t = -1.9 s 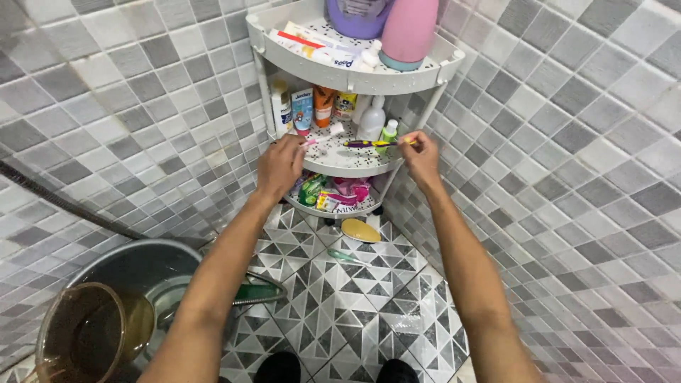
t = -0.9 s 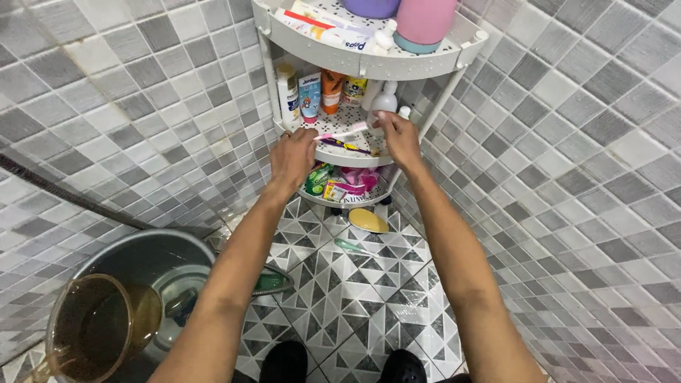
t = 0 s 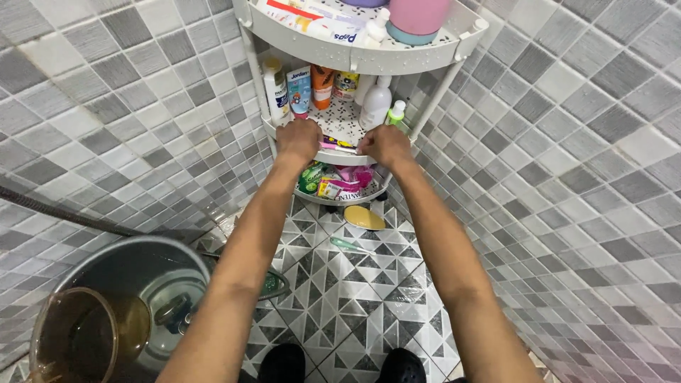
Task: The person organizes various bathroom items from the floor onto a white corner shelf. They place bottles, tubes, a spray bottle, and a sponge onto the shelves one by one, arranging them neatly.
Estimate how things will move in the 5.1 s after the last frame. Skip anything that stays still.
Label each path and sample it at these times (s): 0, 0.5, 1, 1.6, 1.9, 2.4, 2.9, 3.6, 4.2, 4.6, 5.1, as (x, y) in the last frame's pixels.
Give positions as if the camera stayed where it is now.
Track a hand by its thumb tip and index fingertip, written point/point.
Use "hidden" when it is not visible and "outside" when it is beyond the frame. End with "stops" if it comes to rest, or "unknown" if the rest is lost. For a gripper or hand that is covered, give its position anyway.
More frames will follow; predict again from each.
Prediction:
mint green toothbrush: (349, 246) (349, 246) (349, 246) (349, 246) (349, 246) (349, 246) (352, 224) (354, 189) (341, 133) (336, 137) (339, 139)
left hand: (315, 143)/(321, 143) (318, 141)/(325, 145) (321, 132)/(322, 129) (358, 181)/(355, 173) (342, 204)/(342, 201) (331, 226)/(328, 224) (330, 220)/(330, 220) (332, 187)/(333, 191) (321, 134)/(327, 127) (313, 136)/(316, 137) (324, 134)/(325, 130)
right hand: (361, 151)/(361, 151) (361, 150)/(360, 146) (367, 141)/(363, 134) (389, 163)/(389, 161) (387, 216)/(384, 213) (363, 251)/(368, 249) (367, 224)/(368, 225) (371, 191)/(368, 184) (364, 137)/(363, 133) (356, 141)/(355, 142) (359, 142)/(358, 139)

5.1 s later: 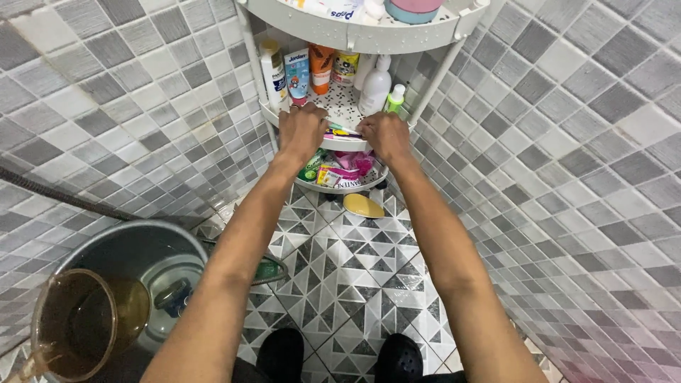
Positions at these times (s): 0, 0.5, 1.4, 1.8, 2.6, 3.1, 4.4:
yellow oval scrub brush: (363, 205) (363, 205) (366, 200) (363, 205) (364, 198) (368, 200) (399, 198)
left hand: (325, 121)/(326, 118) (362, 160)/(366, 152) (349, 212)/(353, 203) (348, 212)/(353, 203) (346, 202)/(347, 186) (342, 209)/(356, 193) (342, 207)/(348, 202)
right hand: (361, 130)/(360, 127) (389, 143)/(389, 141) (371, 214)/(377, 197) (370, 217)/(373, 201) (374, 216)/(374, 193) (378, 216)/(379, 195) (400, 220)/(411, 199)

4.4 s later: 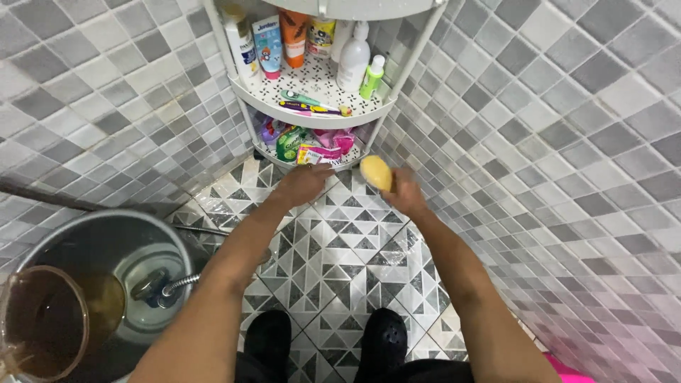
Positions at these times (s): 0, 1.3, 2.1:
yellow oval scrub brush: (377, 172) (305, 79) (305, 74)
left hand: (321, 184)/(327, 178) (288, 99)/(283, 76) (259, 111)/(262, 97)
right hand: (378, 194)/(389, 172) (322, 101)/(320, 76) (313, 99)/(309, 83)

